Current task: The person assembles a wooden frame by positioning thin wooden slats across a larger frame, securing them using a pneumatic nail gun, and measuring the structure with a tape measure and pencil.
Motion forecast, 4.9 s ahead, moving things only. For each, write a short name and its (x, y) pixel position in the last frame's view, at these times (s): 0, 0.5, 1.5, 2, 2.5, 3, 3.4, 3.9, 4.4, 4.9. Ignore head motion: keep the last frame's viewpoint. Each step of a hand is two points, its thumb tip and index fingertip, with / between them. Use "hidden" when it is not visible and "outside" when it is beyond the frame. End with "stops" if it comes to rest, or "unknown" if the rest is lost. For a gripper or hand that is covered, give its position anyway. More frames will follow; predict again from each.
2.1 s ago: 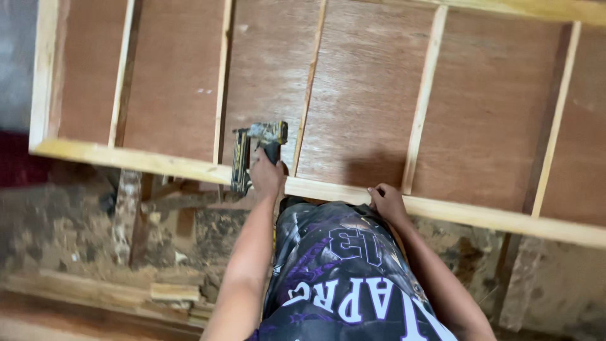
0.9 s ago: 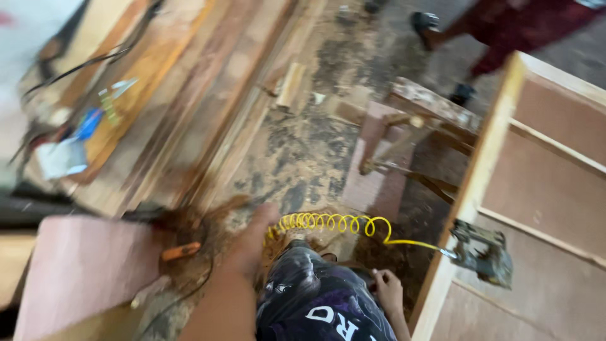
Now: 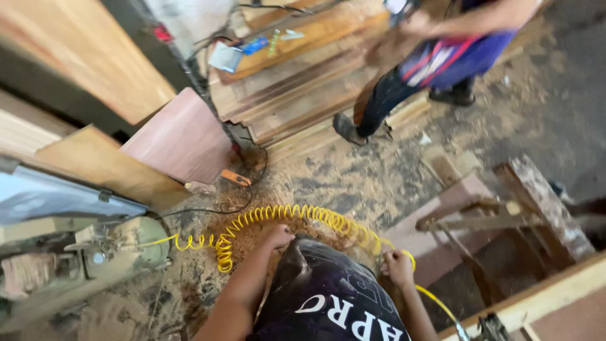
wood block with mottled grey face and orange edge: hidden hidden hidden hidden hidden (395, 111) (397, 109) (383, 113) stops
left hand: (298, 236)/(292, 230) (291, 259)/(288, 253) (283, 217)/(278, 214) (334, 144)/(328, 139) (400, 107)/(395, 106) (395, 113)/(387, 105) (393, 108)/(390, 111) (377, 109)/(373, 117) (375, 111)/(372, 118) (376, 114)/(376, 121)
right hand: (384, 248)/(381, 255) (344, 258)/(347, 265) (350, 203)/(350, 212) (399, 180)/(396, 187) (412, 154)/(408, 160) (400, 122)/(402, 127) (396, 118)/(396, 121) (399, 125)/(403, 131) (399, 124)/(403, 131) (401, 119)/(401, 127)

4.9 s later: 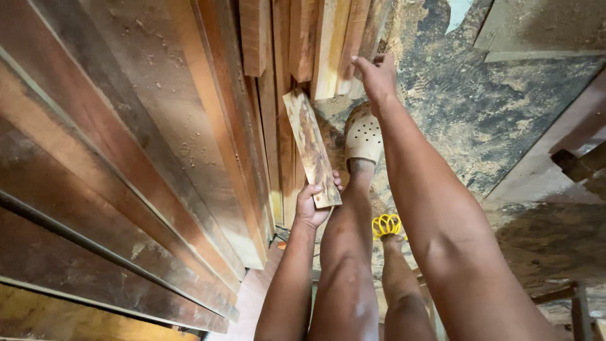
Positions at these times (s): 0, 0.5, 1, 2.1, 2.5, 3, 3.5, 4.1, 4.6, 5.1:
wood block with mottled grey face and orange edge: (312, 149) (314, 146) (306, 145) outside outside outside outside outside (420, 194) (454, 217)
pale wood block with dark weathered side: (376, 36) (382, 27) (371, 36) outside outside outside outside outside (311, 96) (298, 85)
pale yellow wood block: (331, 47) (331, 47) (331, 47) (331, 47) (331, 47) (331, 47) (331, 47) (331, 47) (331, 47) (338, 70)
left hand: (319, 188)/(329, 166) (322, 187)/(331, 164) (321, 182)/(333, 163) outside outside outside outside outside (416, 267)/(415, 250) (433, 298)/(439, 282)
right hand: (355, 59)/(371, 57) (357, 59)/(367, 72) (353, 67)/(352, 79) outside outside outside outside outside (326, 83)/(342, 57) (321, 79)/(343, 73)

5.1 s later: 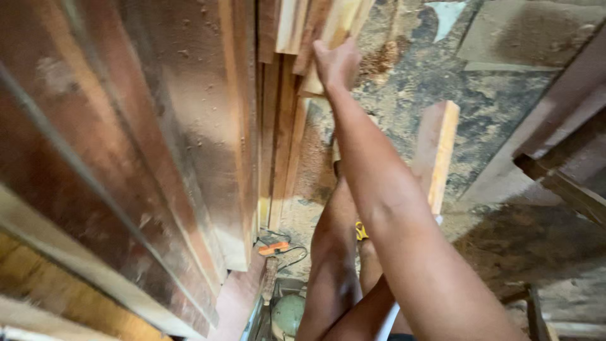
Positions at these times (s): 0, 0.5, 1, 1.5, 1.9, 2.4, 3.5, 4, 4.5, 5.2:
wood block with mottled grey face and orange edge: (437, 157) (419, 165) (502, 314) outside outside (415, 234) (434, 132) (405, 177) (407, 190) (381, 197)
pale yellow wood block: (333, 43) (499, 143) outside outside outside (458, 259) (347, 104) stops
reddish-orange wood block: hidden (341, 54) (341, 54) (341, 54) (341, 54) (341, 54) (336, 55) (438, 173) (427, 191) (410, 133)
left hand: (421, 229)/(424, 220) (431, 214)/(415, 191) outside/(477, 316) outside outside (422, 269)/(410, 245) (413, 221)/(406, 205) (411, 218)/(400, 188) (411, 228)/(399, 199) (393, 219)/(377, 196)
right hand: (319, 47)/(338, 45) (486, 179)/(493, 148) outside/(509, 318) outside outside (438, 252)/(449, 235) (331, 55)/(338, 46) (439, 195)/(438, 169) (429, 213)/(431, 186) (409, 157)/(416, 127)

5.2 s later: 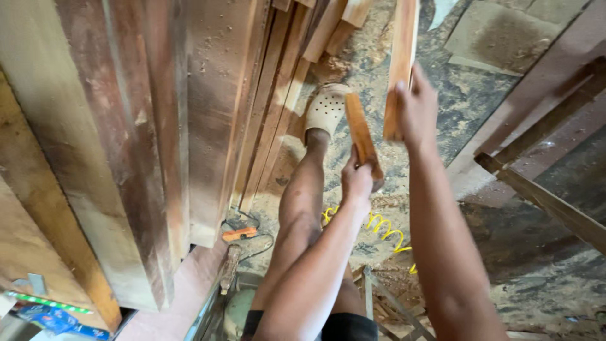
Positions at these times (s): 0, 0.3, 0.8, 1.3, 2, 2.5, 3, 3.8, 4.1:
wood block with mottled grey face and orange edge: (364, 140) (377, 109) (385, 102) (381, 117) (383, 129) (389, 99) (370, 92) (396, 141) (399, 149)
reddish-orange wood block: (401, 66) outside outside outside hidden hidden hidden hidden hidden
pinkish-brown wood block: (325, 30) (325, 30) (325, 30) (314, 9) (349, 25) outside outside hidden hidden
orange wood block with dark blotches: hidden hidden hidden hidden outside outside outside (484, 143) (450, 171)
left hand: (374, 159)/(359, 141) (388, 143)/(374, 123) (384, 131)/(372, 124) (383, 145)/(379, 143) (381, 158)/(388, 163) (376, 147)/(381, 151) (363, 147)/(367, 149) (402, 169)/(400, 166) (408, 177)/(406, 171)
right hand: (399, 88)/(408, 60) outside (327, 38)/(331, 49) (299, 34)/(326, 31) (342, 69)/(332, 72) outside outside (439, 192)/(442, 162) (412, 204)/(417, 175)

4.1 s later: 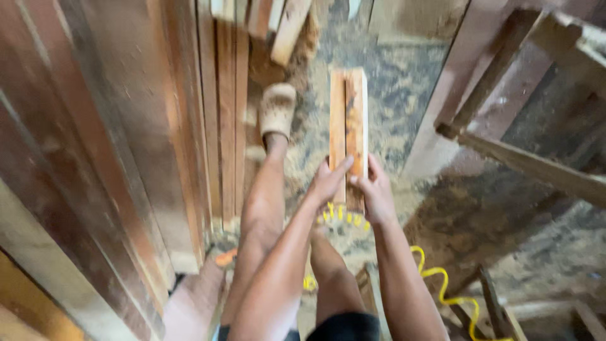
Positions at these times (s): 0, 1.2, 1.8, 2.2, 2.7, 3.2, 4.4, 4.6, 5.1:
wood block with mottled grey face and orange edge: (337, 133) (354, 120) (351, 113) (324, 125) (329, 125) (323, 126) (369, 184) stops
orange wood block with dark blotches: (356, 134) (370, 129) (372, 117) (336, 126) (338, 127) (332, 129) (419, 203) (419, 202) (411, 200)
left hand: (350, 157)/(351, 153) (363, 170)/(351, 154) (359, 166)/(350, 149) (337, 149)/(338, 145) (339, 151)/(338, 147) (335, 152)/(336, 148) (367, 206)/(369, 196) stops
right hand: (353, 181)/(354, 152) (362, 182)/(369, 145) (359, 173)/(369, 140) (343, 161)/(340, 137) (345, 163)/(342, 139) (340, 165)/(339, 139) (371, 223)/(374, 198) stops

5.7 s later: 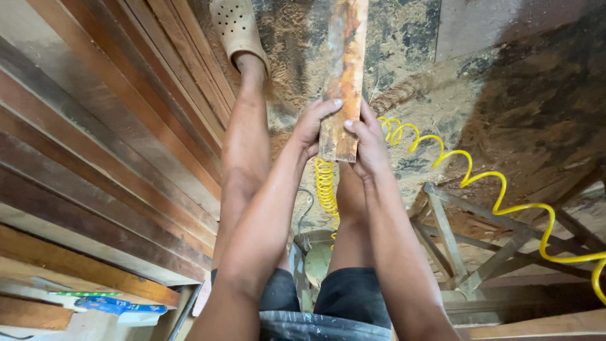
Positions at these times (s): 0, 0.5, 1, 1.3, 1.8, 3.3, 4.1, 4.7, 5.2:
wood block with mottled grey face and orange edge: (330, 78) (441, 235) outside outside outside outside outside outside outside
orange wood block with dark blotches: (352, 78) (453, 205) outside outside outside outside outside outside outside
left hand: (338, 102)/(349, 96) (426, 298)/(432, 248) outside outside outside outside outside outside outside
right hand: (348, 124)/(349, 92) (406, 281)/(415, 225) outside outside outside outside outside outside outside

